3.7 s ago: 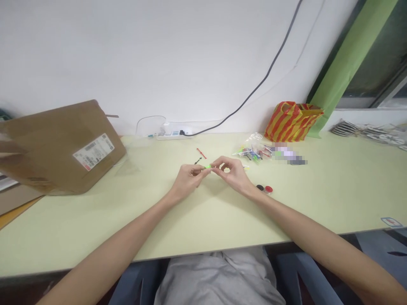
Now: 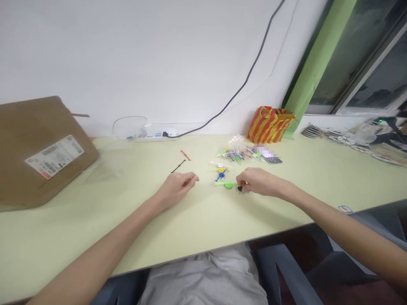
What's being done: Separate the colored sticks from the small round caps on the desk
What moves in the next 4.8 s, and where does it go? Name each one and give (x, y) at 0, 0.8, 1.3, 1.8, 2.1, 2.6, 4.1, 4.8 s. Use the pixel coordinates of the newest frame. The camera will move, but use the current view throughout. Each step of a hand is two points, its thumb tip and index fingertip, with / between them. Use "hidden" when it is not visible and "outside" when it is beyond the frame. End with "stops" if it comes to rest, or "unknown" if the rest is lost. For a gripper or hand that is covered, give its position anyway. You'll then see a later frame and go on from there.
black round cap: (240, 188) (192, 173) (164, 165) (173, 163) (181, 164) (192, 169) (203, 151) (239, 199)
black stick: (179, 166) (179, 166) (176, 173) (182, 161) (187, 152) (197, 164) (204, 151) (234, 198)
left hand: (196, 179)/(197, 184) (154, 151)/(156, 156) (162, 150)/(167, 171) (173, 154)/(175, 172) (183, 160)/(184, 167) (194, 169)/(191, 172) (192, 165)/(196, 166) (193, 169)/(198, 168)
right hand: (247, 189)/(244, 192) (184, 167)/(180, 166) (176, 174)/(175, 173) (173, 170)/(172, 171) (186, 155)/(186, 153) (195, 165)/(197, 167) (207, 152)/(202, 153) (245, 195)/(240, 199)

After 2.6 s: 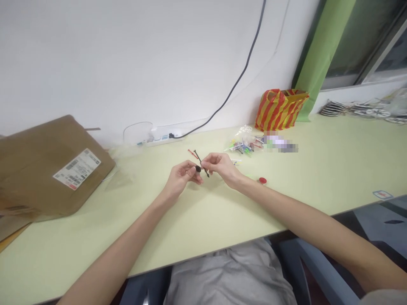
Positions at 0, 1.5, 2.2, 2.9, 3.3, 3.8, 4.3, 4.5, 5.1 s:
black round cap: (198, 169) (207, 148) (250, 193) hidden hidden hidden (240, 178) stops
black stick: (202, 164) (207, 148) (245, 194) (240, 191) (238, 186) (230, 179) (243, 179) stops
red round cap: (262, 180) hidden hidden hidden hidden hidden (261, 178) (258, 177) (214, 193)
left hand: (200, 168)/(198, 171) (198, 164)/(202, 164) (199, 168)/(204, 166) (202, 171)/(205, 174) (207, 174)/(210, 176) (207, 176)/(210, 177) (204, 178)/(210, 180) (204, 178)/(209, 180) (200, 170)/(207, 177)
right hand: (200, 164)/(203, 165) (211, 149)/(207, 151) (257, 189)/(253, 194) (253, 187)/(242, 184) (249, 182)/(246, 187) (241, 178)/(237, 183) (266, 182)/(264, 182) (261, 182)/(260, 182) (218, 197)/(216, 200)

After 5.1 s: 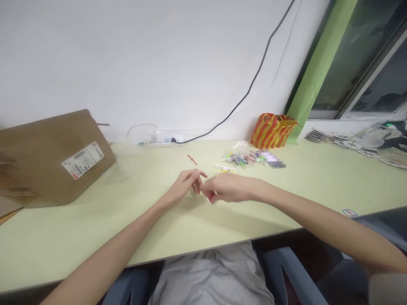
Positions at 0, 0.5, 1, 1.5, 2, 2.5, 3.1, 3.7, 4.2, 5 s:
red round cap: (212, 196) (178, 164) (185, 168) (197, 170) (189, 172) (199, 174) (199, 170) (199, 173) (200, 173) (203, 166)
red stick: (192, 159) (191, 158) (191, 156) (194, 158) (192, 165) (197, 166) (196, 168) (197, 169) (198, 169) (201, 164)
left hand: (201, 174)/(206, 182) (180, 160)/(182, 162) (188, 163)/(186, 163) (198, 170)/(197, 167) (198, 169)/(193, 171) (203, 179)/(197, 174) (204, 175)/(196, 177) (202, 173)/(197, 177) (202, 172)/(199, 175) (205, 177)/(201, 173)
right hand: (214, 200)/(213, 202) (190, 161)/(191, 154) (198, 159)/(196, 160) (200, 165)/(194, 161) (199, 173)/(191, 165) (204, 174)/(198, 170) (203, 171)/(198, 172) (202, 175)/(201, 176) (200, 178)/(198, 177) (203, 164)/(203, 166)

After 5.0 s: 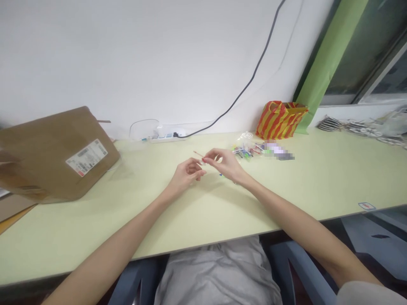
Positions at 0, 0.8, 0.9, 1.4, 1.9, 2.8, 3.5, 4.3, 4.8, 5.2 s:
red round cap: (204, 160) (241, 190) (240, 190) (240, 189) stops
red stick: (202, 158) (238, 190) (238, 189) (237, 187) (234, 189) stops
small clear plastic bag: hidden hidden hidden hidden hidden (185, 169) (199, 167) (199, 164) (201, 165) (202, 164)
left hand: (206, 172)/(203, 167) (198, 169)/(200, 167) (198, 169)/(200, 167) (199, 171)/(201, 166) (194, 171)/(199, 168) (175, 184)/(177, 158) (190, 169)/(198, 164) (192, 165)/(195, 167) (199, 169)/(196, 172) (204, 176)/(193, 142)
right hand: (204, 158)/(204, 160) (242, 190)/(243, 193) (241, 190)/(243, 193) (240, 187)/(244, 192) (238, 186)/(240, 192) (209, 161)/(204, 164) (213, 166)/(198, 157) (210, 165)/(201, 158) (207, 164)/(204, 164) (211, 155)/(212, 160)

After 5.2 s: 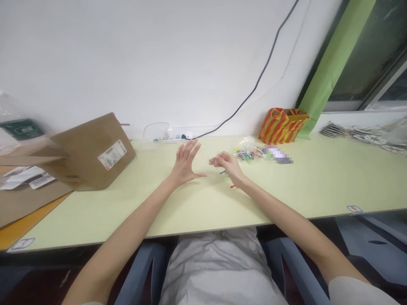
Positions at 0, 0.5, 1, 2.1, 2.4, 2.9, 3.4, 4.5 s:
small clear plastic bag: (207, 164) (206, 164) (208, 169) (205, 170) (206, 169) (207, 167) (207, 169) (205, 172)
white stick with cap: (228, 163) (228, 163) (228, 163) (228, 163) (229, 162) (221, 155) (210, 169) (202, 173)
left hand: (208, 174)/(200, 144) (203, 173)/(204, 148) (204, 173)/(205, 149) (199, 175)/(203, 153) (202, 175)/(206, 152) (200, 172)/(201, 149) (203, 172)/(204, 149) (205, 174)/(208, 152)
right hand: (215, 156)/(216, 160) (211, 163)/(216, 159) (214, 164)/(211, 166) (235, 161)/(230, 160) (234, 163)/(235, 165) (226, 153)/(222, 155) (213, 166)/(211, 168) (207, 174)/(200, 175)

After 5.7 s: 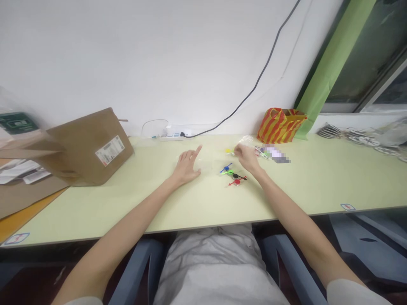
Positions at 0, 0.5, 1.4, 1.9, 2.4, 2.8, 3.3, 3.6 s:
small clear plastic bag: (206, 167) (207, 166) (205, 169) (204, 171) (202, 170) (204, 165) (179, 153) (184, 156)
yellow stick with cap: (228, 152) (213, 159) (206, 162) (201, 170) (199, 169) (205, 165) (178, 151) (182, 150)
left hand: (199, 169)/(201, 146) (200, 169)/(202, 146) (205, 172)/(207, 148) (206, 174)/(208, 149) (207, 176)/(206, 149) (201, 173)/(202, 149) (188, 153)/(180, 143) (190, 152)/(184, 143)
right hand: (237, 153)/(235, 154) (221, 157)/(221, 161) (211, 162)/(211, 165) (207, 168)/(205, 172) (208, 171)/(205, 169) (212, 164)/(204, 163) (232, 160)/(228, 158) (229, 166)/(227, 166)

